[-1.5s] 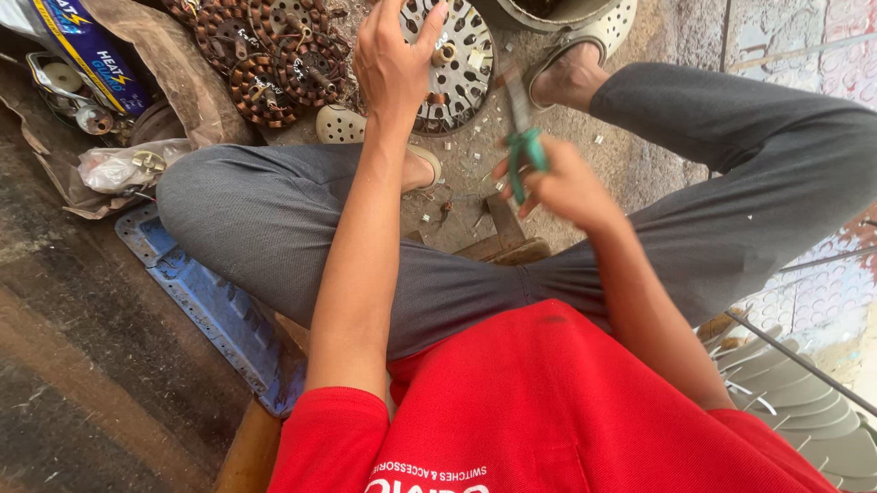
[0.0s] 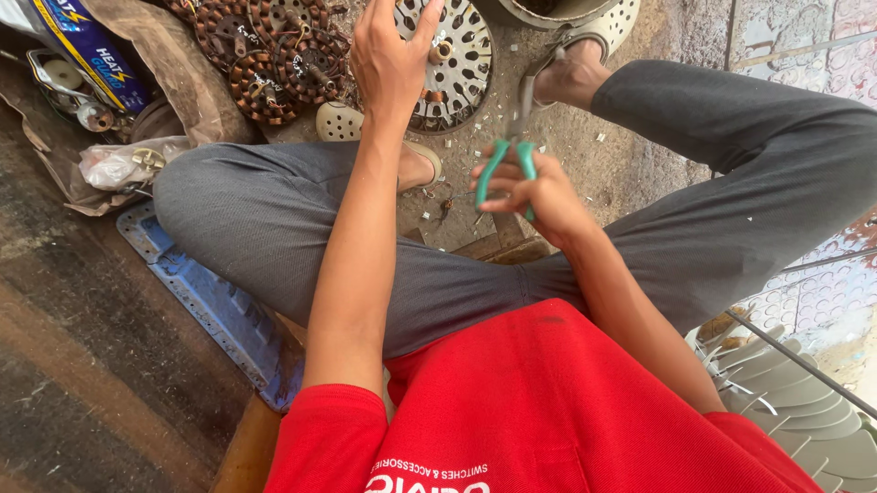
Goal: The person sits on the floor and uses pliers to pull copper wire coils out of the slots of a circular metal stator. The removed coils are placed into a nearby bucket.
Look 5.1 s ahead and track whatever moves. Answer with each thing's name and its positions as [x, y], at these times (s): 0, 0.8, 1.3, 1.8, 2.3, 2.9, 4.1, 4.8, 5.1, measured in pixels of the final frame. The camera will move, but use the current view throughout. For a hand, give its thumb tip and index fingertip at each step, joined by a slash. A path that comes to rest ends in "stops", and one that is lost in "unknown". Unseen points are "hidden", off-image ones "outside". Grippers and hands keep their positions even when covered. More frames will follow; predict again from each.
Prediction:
green-handled pliers: [515, 138] [468, 140] [475, 147] [504, 109] [506, 116] [570, 51] [527, 144] [531, 88] [536, 73]
copper wire coil: [437, 97] [437, 97] [437, 97] [474, 67] [487, 48] hidden hidden hidden hidden
left hand: [436, 3]/outside [405, 19]/[386, 24] [432, 13]/outside [419, 2]/outside outside outside/[400, 2] outside stops
right hand: [508, 201]/[486, 155] [470, 168]/[472, 159] [473, 191]/[468, 169] [516, 124]/[520, 99] [503, 183]/[479, 152] [565, 79]/[564, 53] [531, 157]/[522, 170] [530, 102]/[530, 118] [541, 94]/[541, 110]

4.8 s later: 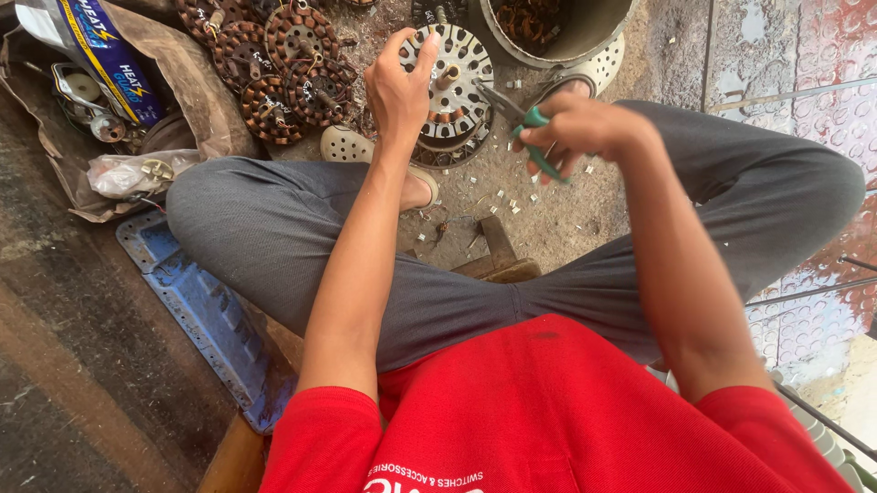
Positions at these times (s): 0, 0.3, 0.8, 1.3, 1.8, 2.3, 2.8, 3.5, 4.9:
green-handled pliers: [526, 119] [532, 106] [532, 128] [534, 108] [540, 196] [507, 170] [495, 164] [484, 152] [472, 163]
copper wire coil: [459, 114] [459, 114] [459, 114] [459, 114] [459, 114] [459, 114] [454, 118] [454, 120] [446, 125]
right hand: [525, 132]/[525, 147] [536, 124]/[535, 139] [534, 141]/[527, 150] [535, 121]/[540, 136] [541, 206]/[550, 213] [510, 187]/[518, 198] [492, 177]/[498, 187] [476, 169]/[486, 157] [462, 205]/[458, 177]

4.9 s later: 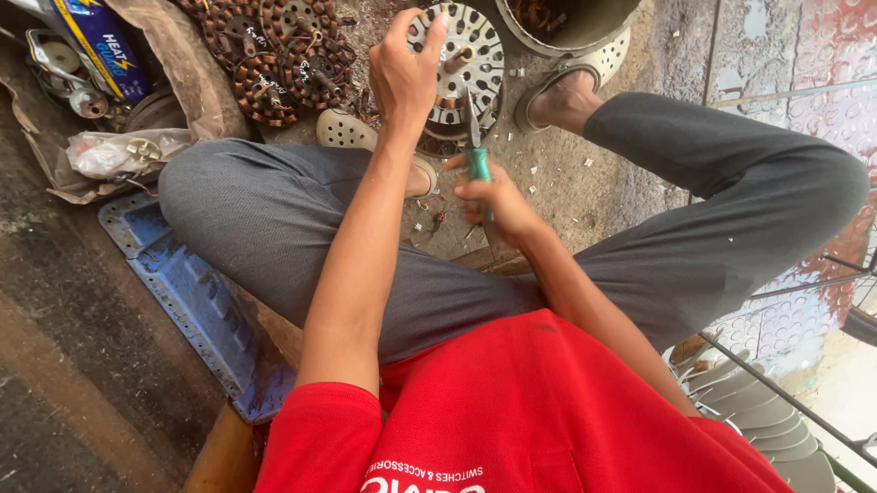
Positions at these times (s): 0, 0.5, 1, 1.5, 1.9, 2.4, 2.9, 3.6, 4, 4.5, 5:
green-handled pliers: [477, 148] [481, 148] [475, 147] [477, 147] [484, 145] [482, 146] [464, 187] [564, 92] [506, 155] [489, 128] [588, 93]
copper wire coil: [463, 103] [463, 102] [463, 102] [467, 98] [465, 100] [464, 101] [437, 139] hidden hidden hidden hidden
left hand: [443, 18]/[425, 13] [440, 21]/[425, 13] [440, 18]/[422, 11] [436, 21]/[421, 13] [433, 22]/[420, 18] [436, 22]/[421, 17] [435, 19]/[422, 14] [432, 23]/[414, 17] [407, 13]/[418, 23] [406, 11]/[418, 28] [408, 19]/[412, 49]
right hand: [466, 192]/[462, 163] [485, 197]/[484, 163] [488, 202]/[465, 168] [466, 205]/[477, 143] [485, 183]/[504, 127] [496, 209]/[465, 162] [478, 226]/[469, 194] [549, 135]/[549, 90] [509, 188]/[488, 168] [492, 122]/[471, 129] [540, 156]/[552, 88]

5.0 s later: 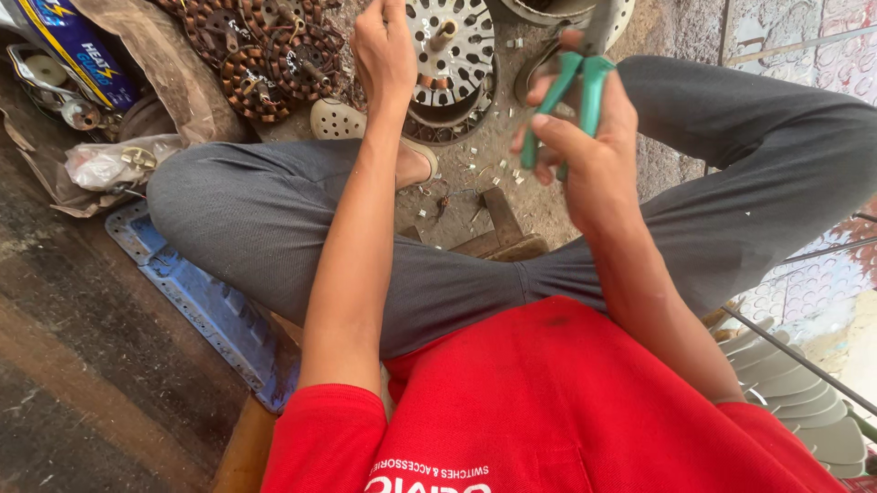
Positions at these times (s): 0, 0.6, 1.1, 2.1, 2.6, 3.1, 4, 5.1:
green-handled pliers: [589, 58] [464, 162] [462, 146] [497, 135] [496, 140] [500, 126] [498, 126] [519, 90]
copper wire coil: [441, 84] [441, 84] [443, 84] [461, 94] [459, 93] [464, 81] stops
left hand: outside/[401, 23] outside/[398, 20] outside/[398, 27] [385, 27]/[402, 45] [388, 4]/[397, 37] [416, 4]/[402, 17] [433, 10]/[409, 10] [448, 19]/[413, 7]
right hand: [540, 132]/[549, 55] [478, 207]/[464, 153] [471, 186]/[454, 151] [493, 149]/[504, 140] [495, 179]/[480, 168] [505, 146]/[514, 134] [509, 179]/[487, 158] [534, 86]/[528, 62]

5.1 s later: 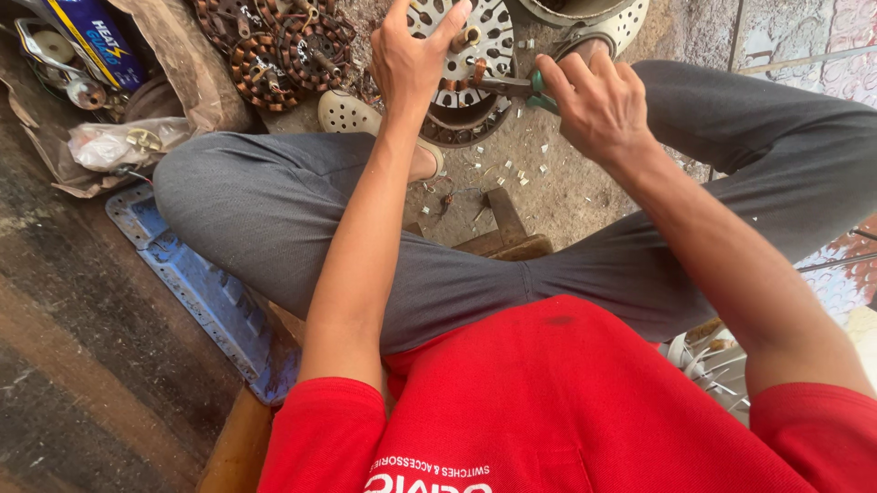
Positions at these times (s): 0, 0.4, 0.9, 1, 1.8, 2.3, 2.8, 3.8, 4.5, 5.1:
green-handled pliers: [532, 88] [508, 122] [604, 43] [607, 16] [479, 122] [517, 121] [514, 115] [491, 122] [543, 80] [546, 90]
left hand: [466, 12]/outside [464, 11]/outside [459, 4]/outside [459, 3]/outside outside stops
right hand: [548, 85]/[543, 60] [526, 195]/[497, 152] [576, 103]/[577, 61] [577, 67]/[578, 40] [476, 139]/[471, 136] [511, 144]/[502, 137] [510, 131]/[500, 128] [499, 135]/[500, 132] [540, 98]/[540, 95] [545, 106]/[546, 103]

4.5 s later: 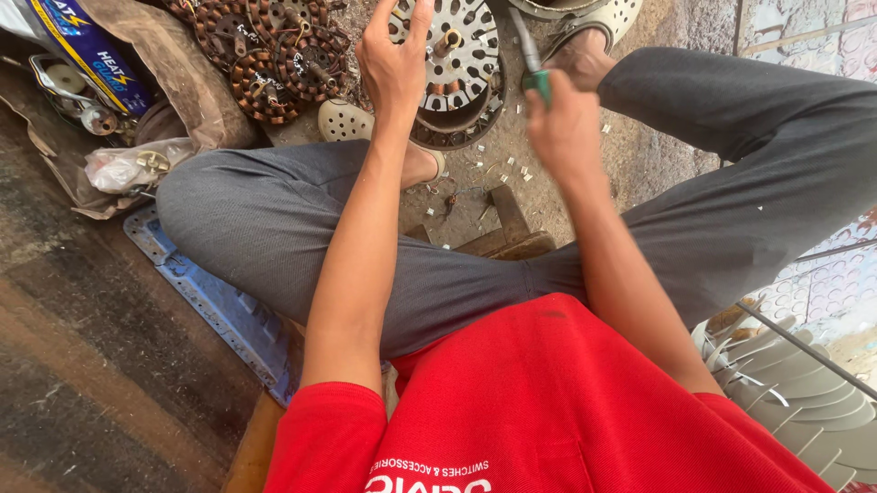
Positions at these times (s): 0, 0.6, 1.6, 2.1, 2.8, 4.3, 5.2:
green-handled pliers: [534, 74] [537, 84] [527, 89] [518, 90] [531, 100] [477, 133] [485, 133]
right hand: [533, 93]/[533, 90] [537, 100]/[539, 97] [530, 106]/[534, 90] [519, 107]/[523, 89] [527, 119]/[520, 115] [479, 161]/[465, 149] [476, 177]/[478, 166]

